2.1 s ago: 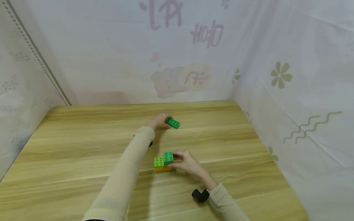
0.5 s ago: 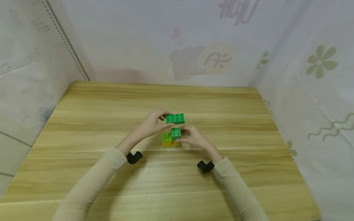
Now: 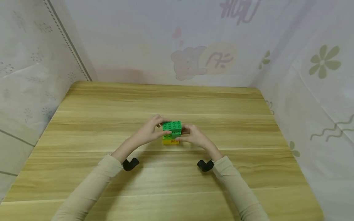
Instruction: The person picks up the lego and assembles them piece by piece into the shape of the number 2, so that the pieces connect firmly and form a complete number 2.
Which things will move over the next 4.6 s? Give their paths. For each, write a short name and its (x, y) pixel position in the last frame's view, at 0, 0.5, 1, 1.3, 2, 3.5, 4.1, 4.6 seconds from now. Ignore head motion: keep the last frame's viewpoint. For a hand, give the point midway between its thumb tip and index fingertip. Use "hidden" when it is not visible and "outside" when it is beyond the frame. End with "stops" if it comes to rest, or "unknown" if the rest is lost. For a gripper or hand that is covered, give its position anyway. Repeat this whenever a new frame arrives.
left hand: (166, 128) (166, 129) (166, 129) (166, 129) (167, 129) (166, 129) (164, 135) (164, 136)

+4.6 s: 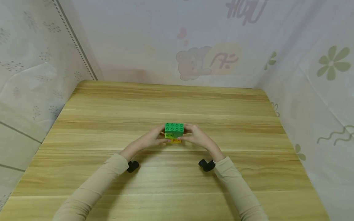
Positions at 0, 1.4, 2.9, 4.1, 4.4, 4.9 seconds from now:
long green lego brick: (174, 128) (175, 127) (181, 113) stops
yellow and green lego assembly: (174, 137) (174, 137) (180, 130) (181, 129) stops
left hand: (167, 136) (169, 136) (172, 130) stops
right hand: (173, 135) (173, 134) (183, 121) (184, 120) stops

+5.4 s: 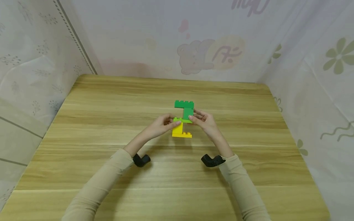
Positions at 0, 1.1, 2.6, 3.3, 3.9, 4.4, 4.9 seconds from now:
long green lego brick: (184, 104) (184, 106) (184, 114) (184, 115) stops
yellow and green lego assembly: (183, 122) (183, 121) (183, 127) stops
left hand: (174, 121) (174, 122) (175, 133) stops
right hand: (186, 113) (186, 114) (185, 121) (184, 122) stops

